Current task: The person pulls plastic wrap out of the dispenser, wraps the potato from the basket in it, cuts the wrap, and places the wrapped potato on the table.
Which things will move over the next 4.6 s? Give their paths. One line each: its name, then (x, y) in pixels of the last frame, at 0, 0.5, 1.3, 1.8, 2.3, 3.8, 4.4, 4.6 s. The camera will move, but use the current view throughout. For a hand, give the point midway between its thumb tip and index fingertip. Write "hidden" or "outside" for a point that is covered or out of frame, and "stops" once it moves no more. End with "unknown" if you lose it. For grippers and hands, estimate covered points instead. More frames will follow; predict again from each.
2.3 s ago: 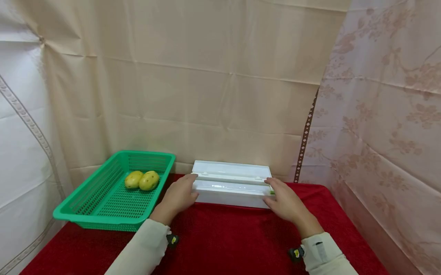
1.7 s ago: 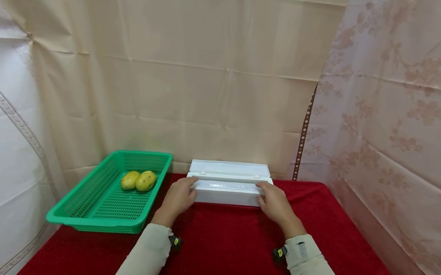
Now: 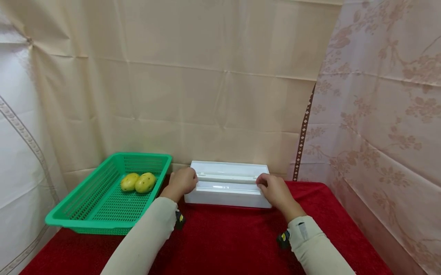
clear plastic wrap sheet: (227, 182) (227, 180) (229, 181) (230, 178) (229, 173) (232, 161) stops
left hand: (196, 182) (199, 175) (198, 177) (194, 171) (193, 164) (190, 141) (187, 137) (185, 137)
right hand: (258, 185) (260, 181) (266, 183) (269, 177) (272, 170) (284, 149) (287, 145) (290, 145)

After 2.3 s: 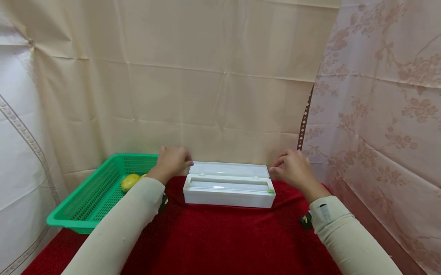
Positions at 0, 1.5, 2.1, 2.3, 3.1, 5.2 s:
clear plastic wrap sheet: (229, 173) (232, 161) (233, 158) (233, 159) (233, 173) (231, 237)
left hand: (193, 165) (191, 142) (188, 137) (186, 137) (180, 162) outside
right hand: (272, 170) (283, 149) (287, 145) (289, 145) (302, 172) unknown

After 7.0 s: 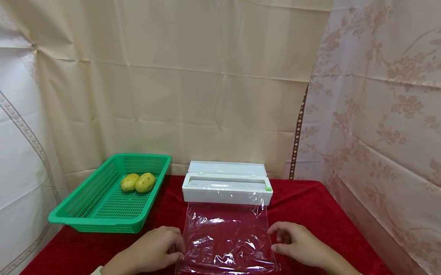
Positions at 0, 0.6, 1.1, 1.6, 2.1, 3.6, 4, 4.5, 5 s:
yellow potato: (145, 183) (145, 183) (145, 183) (145, 183) (145, 183) (149, 183) (148, 182) (147, 170) (158, 157)
left hand: (185, 256) (167, 187) (156, 162) (147, 164) (145, 170) (149, 181) (147, 180) (146, 168) (157, 155)
right hand: (270, 243) (260, 222) (261, 225) stops

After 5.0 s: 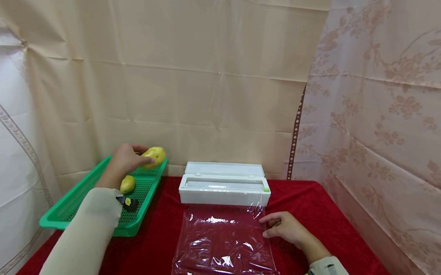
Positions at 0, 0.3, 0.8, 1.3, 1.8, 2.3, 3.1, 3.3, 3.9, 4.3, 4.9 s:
yellow potato: (153, 157) (164, 162) (172, 174) (184, 183) (198, 195) (213, 208) (226, 242) (226, 248) stops
left hand: (153, 156) (163, 161) (170, 172) (183, 183) (197, 192) (212, 206) (224, 236) (225, 239) (224, 241) (224, 239) (197, 254)
right hand: (262, 228) (262, 229) (262, 228) (263, 228) (263, 227) (263, 227) (263, 227) (263, 227) (263, 227) (263, 226) (262, 238)

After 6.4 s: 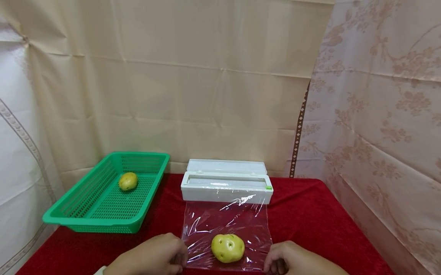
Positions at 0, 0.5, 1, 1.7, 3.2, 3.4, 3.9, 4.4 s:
yellow potato: (227, 248) (227, 248) (227, 225) (224, 214) stops
clear plastic wrap sheet: (227, 234) (227, 233) (227, 228) (226, 227) (227, 213) stops
left hand: (185, 271) (185, 264) (185, 251) (186, 249) (190, 208) (190, 203) (190, 195) (192, 199)
right hand: outside (269, 270) (270, 262) (270, 256) (269, 214) (267, 209) (263, 199) (260, 205)

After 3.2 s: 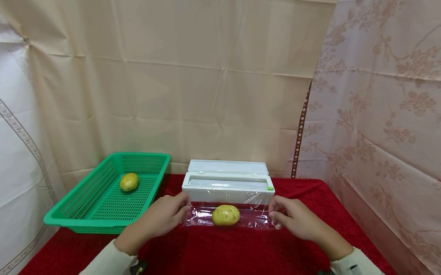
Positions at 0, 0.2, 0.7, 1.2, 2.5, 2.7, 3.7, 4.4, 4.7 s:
left hand: (191, 209) (191, 204) (191, 196) (193, 200) (191, 204) (204, 206) (222, 214) stops
right hand: (271, 215) (269, 211) (264, 200) (261, 206) (266, 202) (263, 202) (234, 216) stops

